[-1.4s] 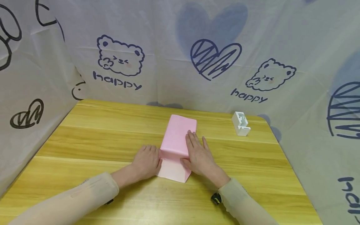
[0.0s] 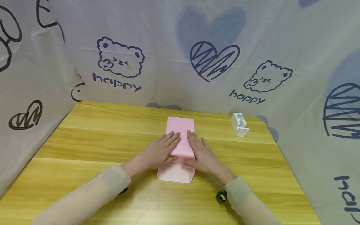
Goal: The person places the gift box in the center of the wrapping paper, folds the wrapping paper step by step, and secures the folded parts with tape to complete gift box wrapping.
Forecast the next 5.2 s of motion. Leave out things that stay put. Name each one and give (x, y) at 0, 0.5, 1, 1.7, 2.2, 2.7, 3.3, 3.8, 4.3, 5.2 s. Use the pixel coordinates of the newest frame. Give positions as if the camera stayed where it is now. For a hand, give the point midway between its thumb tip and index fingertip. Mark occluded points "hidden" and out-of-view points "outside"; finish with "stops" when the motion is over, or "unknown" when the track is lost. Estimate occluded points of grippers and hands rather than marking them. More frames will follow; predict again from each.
right hand: (184, 145) (192, 153) (187, 150) (184, 148) (183, 147) (183, 148) (186, 148) stops

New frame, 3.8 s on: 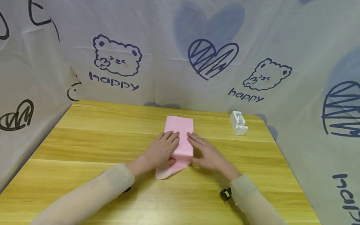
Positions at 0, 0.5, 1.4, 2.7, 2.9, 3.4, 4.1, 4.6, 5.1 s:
right hand: (186, 146) (186, 148) (186, 148) (185, 147) (185, 148) (186, 147) (174, 180) (173, 181) (173, 184)

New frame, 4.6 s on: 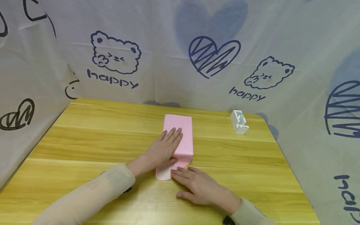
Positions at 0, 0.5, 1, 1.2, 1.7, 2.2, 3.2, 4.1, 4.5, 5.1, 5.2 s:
right hand: (173, 181) (172, 184) (174, 182) (176, 180) (178, 178) (177, 179) (190, 151) (181, 145) stops

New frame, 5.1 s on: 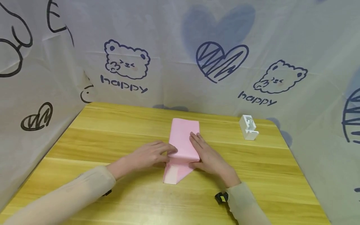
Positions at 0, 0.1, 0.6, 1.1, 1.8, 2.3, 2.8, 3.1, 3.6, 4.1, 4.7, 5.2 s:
left hand: (168, 160) (169, 160) (174, 158) (181, 150) (183, 148) unknown

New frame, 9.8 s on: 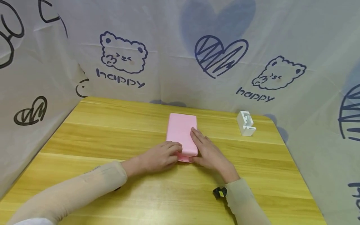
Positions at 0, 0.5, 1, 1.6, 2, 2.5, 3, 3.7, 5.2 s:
left hand: (175, 157) (177, 152) (180, 149) (180, 142) (180, 142) unknown
right hand: (189, 143) (186, 143) (186, 142) (185, 142) (208, 128) (250, 121) (247, 125) (246, 124) (245, 132)

